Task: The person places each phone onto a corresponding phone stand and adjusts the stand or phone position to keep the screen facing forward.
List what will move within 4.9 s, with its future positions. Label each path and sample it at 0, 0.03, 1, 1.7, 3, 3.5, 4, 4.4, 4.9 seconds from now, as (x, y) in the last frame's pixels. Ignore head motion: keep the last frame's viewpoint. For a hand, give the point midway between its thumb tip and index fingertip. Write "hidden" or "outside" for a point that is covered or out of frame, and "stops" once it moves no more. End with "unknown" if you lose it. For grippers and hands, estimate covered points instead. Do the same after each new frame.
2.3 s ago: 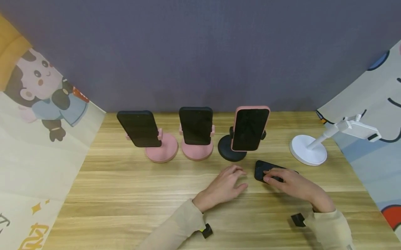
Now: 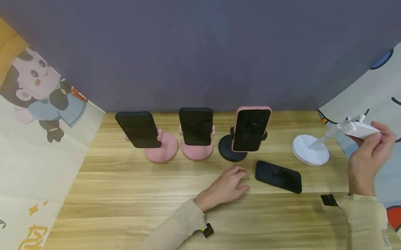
white phone stand: (331, 133) (331, 133) (307, 131) (292, 130) (284, 130) stops
left hand: (253, 182) (253, 182) (260, 179) (265, 175) (267, 166) (265, 169) (262, 175) (254, 182) (248, 188)
right hand: (380, 127) (381, 127) (347, 124) (330, 125) (319, 126) (320, 127) (302, 138) (278, 153) (270, 170)

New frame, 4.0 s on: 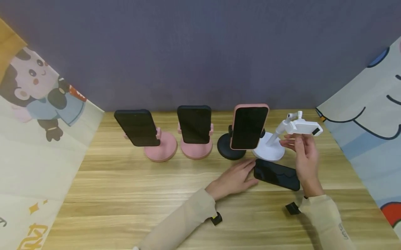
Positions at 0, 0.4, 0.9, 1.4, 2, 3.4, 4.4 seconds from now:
black smartphone: (277, 175) (277, 175) (277, 175) (274, 173) (272, 176) (264, 168) (268, 159)
left hand: (260, 173) (252, 179) (246, 185) (240, 187) (240, 188) (256, 176) (261, 173)
right hand: (299, 135) (275, 151) (268, 168) (267, 174) (259, 177) (265, 162) (275, 151)

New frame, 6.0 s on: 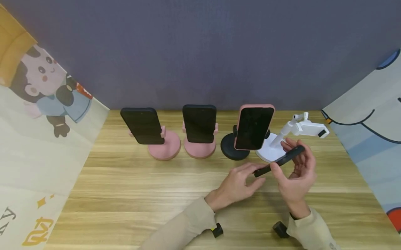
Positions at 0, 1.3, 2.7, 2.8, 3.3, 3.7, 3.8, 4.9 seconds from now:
white phone stand: (286, 130) (286, 130) (300, 119) stops
black smartphone: (280, 161) (321, 145) (324, 132) (324, 131) (323, 127) (324, 126) stops
left hand: (270, 175) (299, 151) (309, 127) (309, 127) (307, 127) (304, 127) stops
right hand: (289, 152) (333, 137) (334, 116) (333, 115) (332, 112) (333, 110) stops

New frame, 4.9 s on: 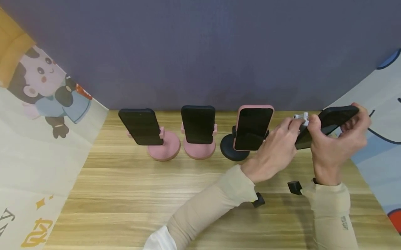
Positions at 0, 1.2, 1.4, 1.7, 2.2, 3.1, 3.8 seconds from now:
white phone stand: (300, 119) (299, 120) (300, 120) (300, 119) (299, 120) (298, 120) (286, 130)
left hand: (303, 127) (306, 128) (305, 129) (304, 129) (303, 129) (302, 130) (291, 145)
right hand: (335, 108) (323, 117) (321, 118) (320, 120) (317, 121) (317, 120) (319, 124)

